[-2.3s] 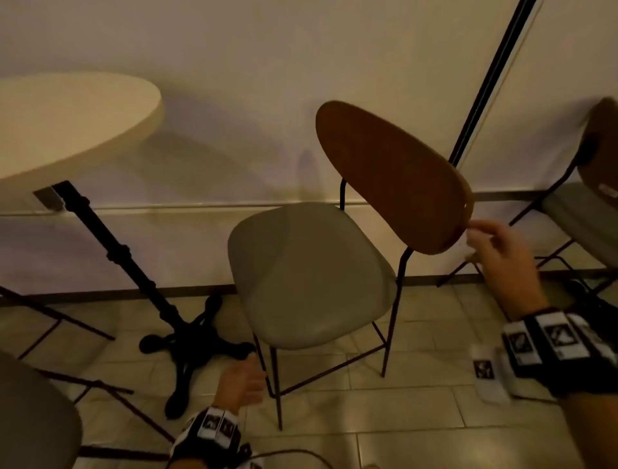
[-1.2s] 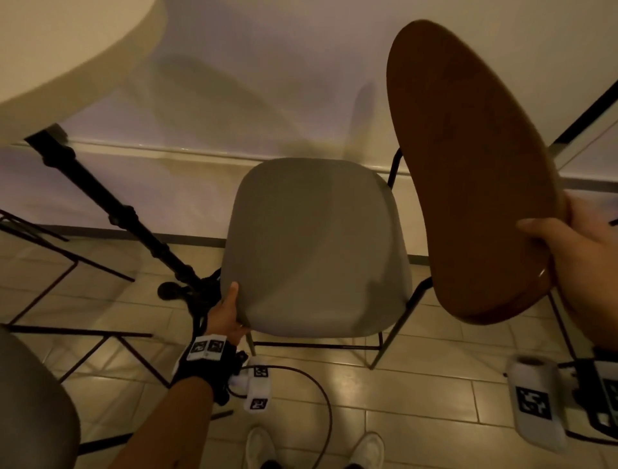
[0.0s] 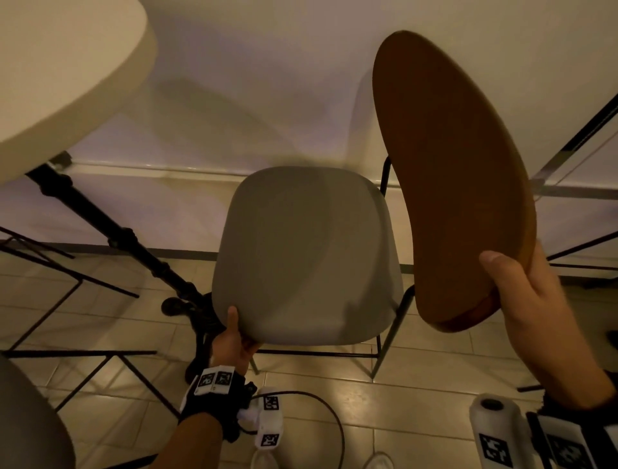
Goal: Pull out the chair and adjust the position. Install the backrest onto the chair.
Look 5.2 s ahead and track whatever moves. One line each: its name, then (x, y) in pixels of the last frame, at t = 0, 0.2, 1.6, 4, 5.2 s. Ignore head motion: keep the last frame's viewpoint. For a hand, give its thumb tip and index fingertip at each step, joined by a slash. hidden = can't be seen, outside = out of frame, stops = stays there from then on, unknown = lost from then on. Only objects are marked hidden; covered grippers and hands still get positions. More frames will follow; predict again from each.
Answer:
bar chair with grey seat and wooden backrest: (309, 254) (308, 255) (277, 259) (290, 237) (290, 237)
bar chair with grey seat and wooden backrest: (31, 421) (31, 421) (31, 421) outside outside
left hand: (236, 307)/(240, 316) (236, 308)/(238, 317) (202, 308)/(207, 321) unknown
right hand: (481, 246)/(484, 214) (477, 252)/(491, 220) (412, 263)/(430, 224) unknown

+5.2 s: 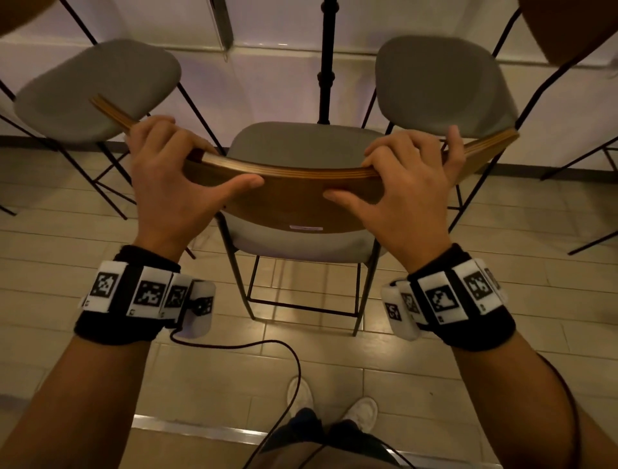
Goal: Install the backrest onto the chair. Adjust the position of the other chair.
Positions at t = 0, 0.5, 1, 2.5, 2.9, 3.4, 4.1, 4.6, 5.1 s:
bar chair with grey seat and wooden backrest: (307, 189) (296, 201) (294, 190) (314, 184) (317, 193) stops
left hand: (256, 171)/(212, 155) (240, 205)/(191, 185) (192, 178)/(163, 162) (243, 166)/(209, 150) (195, 183)/(162, 135) (103, 344)/(99, 350) (49, 138)/(52, 141) (16, 88)/(18, 100) (43, 100)/(38, 112)
right hand: (327, 188)/(362, 172) (322, 221)/(359, 192) (274, 194)/(319, 171) (319, 176)/(360, 154) (309, 182)/(331, 157) (134, 244)/(140, 250) (104, 116)/(106, 122) (112, 119)/(125, 135) (141, 113)/(153, 126)

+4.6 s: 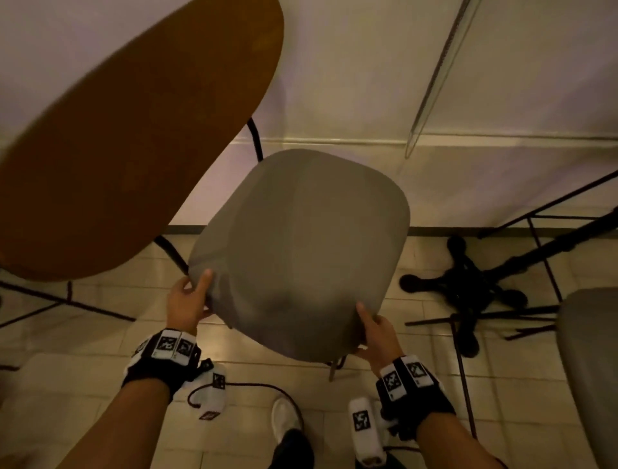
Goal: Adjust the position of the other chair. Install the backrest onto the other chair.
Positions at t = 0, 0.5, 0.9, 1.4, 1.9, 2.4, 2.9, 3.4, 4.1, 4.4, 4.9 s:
bar chair with grey seat and wooden backrest: (591, 363) (591, 363) (591, 363) (591, 363) (591, 363) (591, 363) (591, 363) (591, 363) (591, 363) (591, 363) outside
bar chair with grey seat and wooden backrest: (301, 251) (326, 249) (358, 247) (375, 244) (406, 230) (420, 223) (418, 211) (421, 209) (411, 199) stops
left hand: (211, 272)/(198, 277) (252, 285)/(238, 301) (277, 287)/(254, 286) (310, 297)/(284, 288) (353, 287)/(322, 276) (374, 286)/(348, 274) (376, 267)/(346, 260) (420, 268)/(325, 174) (443, 275)/(395, 203) outside unknown
right hand: (356, 305)/(356, 314) (400, 293)/(401, 301) (436, 294)/(440, 308) (451, 300)/(446, 315) (490, 277)/(485, 300) (494, 275)/(505, 286) (491, 252)/(508, 261) (456, 290)/(467, 248) (461, 315)/(466, 306) outside unknown

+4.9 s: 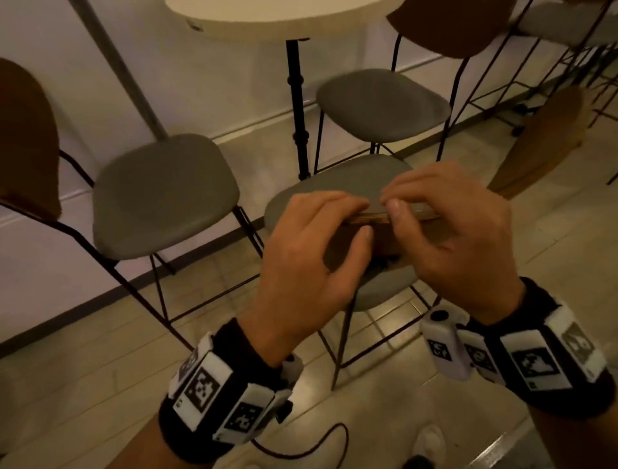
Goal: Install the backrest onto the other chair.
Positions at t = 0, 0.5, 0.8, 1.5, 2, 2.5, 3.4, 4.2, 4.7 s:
bar chair with grey seat and wooden backrest: (359, 213) (350, 223) (347, 226) (341, 235) (339, 237) (332, 241) (303, 269) stops
left hand: (363, 231)/(359, 207) (471, 194)/(456, 208) (465, 178)/(457, 214) (432, 197)/(434, 232) (421, 188)/(425, 224) (447, 167)/(434, 204) (456, 123)/(435, 113) (391, 123)/(385, 140) (389, 128)/(383, 148)
right hand: (390, 197)/(383, 199) (515, 162)/(505, 174) (555, 126)/(538, 156) (551, 151)/(541, 179) (540, 141)/(531, 171) (553, 158)/(527, 165) (506, 50)/(499, 31) outside (512, 10)/outside

